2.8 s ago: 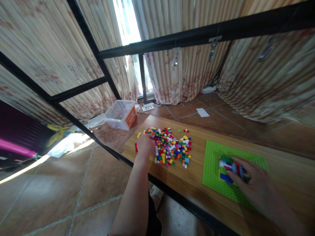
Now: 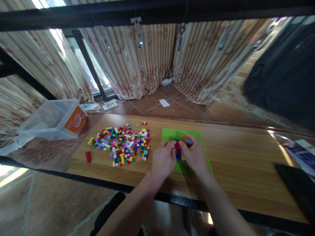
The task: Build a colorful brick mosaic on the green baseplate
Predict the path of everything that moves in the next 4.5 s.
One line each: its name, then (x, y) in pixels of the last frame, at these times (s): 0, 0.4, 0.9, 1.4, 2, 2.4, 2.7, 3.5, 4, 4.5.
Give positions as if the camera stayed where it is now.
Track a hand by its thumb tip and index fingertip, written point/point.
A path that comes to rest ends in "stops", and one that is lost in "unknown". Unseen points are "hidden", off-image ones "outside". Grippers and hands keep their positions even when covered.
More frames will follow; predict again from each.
yellow brick: (91, 141) (91, 141) (91, 141) (91, 141) (91, 141) (107, 143) (120, 145) (162, 151) (155, 153) (142, 144)
left hand: (174, 149)/(177, 143) (174, 153)/(177, 143) (175, 155)/(178, 145) (160, 144)/(163, 141) (120, 134)/(123, 132) (91, 144)/(89, 137) (90, 146)/(92, 140) (162, 150)/(164, 151) (154, 152)/(158, 152) (139, 147)/(142, 143)
right hand: (182, 141)/(184, 135) (181, 141)/(183, 136) (180, 142)/(182, 137) (182, 142)/(184, 138) (183, 144)/(186, 140) (183, 144)/(185, 141) (182, 143)/(184, 141) (159, 153)/(155, 149) (159, 150)/(153, 150) (149, 151)/(144, 145)

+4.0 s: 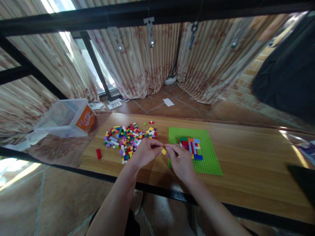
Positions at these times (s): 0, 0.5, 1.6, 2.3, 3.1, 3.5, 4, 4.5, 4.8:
yellow brick: (163, 151) (149, 143) (186, 147) stops
left hand: (163, 150)/(166, 150) (147, 144)/(150, 141) (188, 151)/(185, 150) (185, 153)/(186, 149) (185, 151)/(187, 150) (185, 151)/(187, 148) (185, 151)/(186, 152) (184, 152)/(184, 149) (189, 155)/(187, 143)
right hand: (168, 148)/(162, 148) (157, 149)/(152, 143) (210, 136)/(205, 135) (192, 147)/(187, 143) (190, 142)/(186, 143) (189, 142)/(185, 143) (188, 142)/(184, 144) (195, 139)/(190, 139) (198, 139)/(194, 138)

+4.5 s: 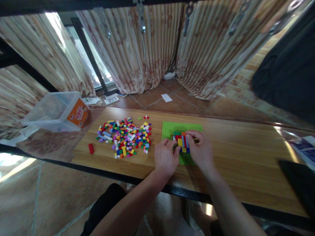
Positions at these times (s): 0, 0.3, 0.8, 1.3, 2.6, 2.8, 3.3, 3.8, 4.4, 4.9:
left hand: (178, 147)/(178, 145) (182, 150)/(180, 139) (184, 154)/(180, 139) (180, 153)/(180, 140) (167, 144)/(169, 133) (163, 142)/(165, 131) (136, 129)/(137, 122) (117, 125)/(118, 120) (115, 131)/(120, 128) (120, 130)/(122, 126)
right hand: (188, 135)/(184, 134) (191, 134)/(187, 134) (184, 136)/(187, 131) (180, 137)/(187, 130) (177, 147)/(183, 131) stops

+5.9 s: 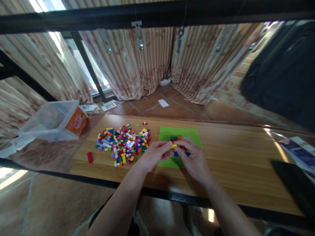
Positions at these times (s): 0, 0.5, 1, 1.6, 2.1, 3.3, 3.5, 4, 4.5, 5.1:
small yellow brick: (174, 146) (174, 142) (170, 142) (165, 141) (165, 142) (167, 145) stops
left hand: (175, 144)/(174, 153) (178, 146)/(174, 152) (175, 145)/(172, 151) (168, 145)/(165, 150) (167, 147)/(165, 152) (167, 149)/(167, 154) stops
right hand: (176, 148)/(172, 147) (178, 146)/(175, 146) (187, 141)/(184, 145) (189, 143)/(187, 145) (186, 142)/(184, 144) (185, 137)/(186, 135) (185, 140)/(185, 134) (184, 141)/(183, 136) stops

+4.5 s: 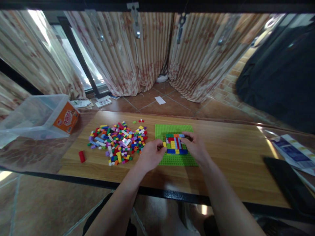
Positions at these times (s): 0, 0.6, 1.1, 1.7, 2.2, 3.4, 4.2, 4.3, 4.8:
small yellow brick: (164, 144) (164, 145) (166, 145) (166, 145) (166, 145) (174, 143) (182, 141) (182, 140) (183, 143)
left hand: (165, 148)/(165, 152) (165, 148)/(165, 152) (165, 148)/(165, 153) (165, 148)/(164, 153) (165, 148)/(165, 153) (173, 144)/(173, 152) (168, 145)/(170, 149) (168, 145)/(170, 149) (165, 145)/(167, 147)
right hand: (181, 138)/(180, 133) (180, 138)/(179, 133) (183, 138)/(180, 134) (183, 138)/(180, 134) (182, 138)/(179, 135) (175, 146)/(172, 141) (183, 143)/(182, 140) (182, 143)/(181, 141) (187, 139)/(185, 137)

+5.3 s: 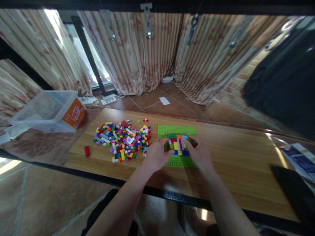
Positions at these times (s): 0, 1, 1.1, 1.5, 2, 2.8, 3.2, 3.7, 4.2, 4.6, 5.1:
long yellow brick: (123, 155) (123, 155) (123, 155) (123, 155) (123, 154) (122, 146) (123, 145) (122, 144) (124, 145) (146, 144) (177, 148)
left hand: (173, 151)/(169, 141) (174, 149)/(175, 140) (169, 145)/(170, 138) (124, 144)/(127, 144) (122, 160)/(123, 151) (119, 150)/(125, 145) (121, 149)/(127, 146) (121, 147)/(127, 145) (122, 147)/(127, 143) (147, 149)/(149, 141) (180, 152)/(179, 148)
right hand: (185, 139)/(188, 137) (195, 140)/(194, 140) (195, 140)/(195, 140) (195, 141)/(197, 141) (192, 142)/(194, 142) (191, 142)/(193, 142) (191, 142)/(192, 142) (193, 141)/(191, 140) (196, 141)/(195, 140) (183, 144)/(179, 140) (176, 151)/(172, 144)

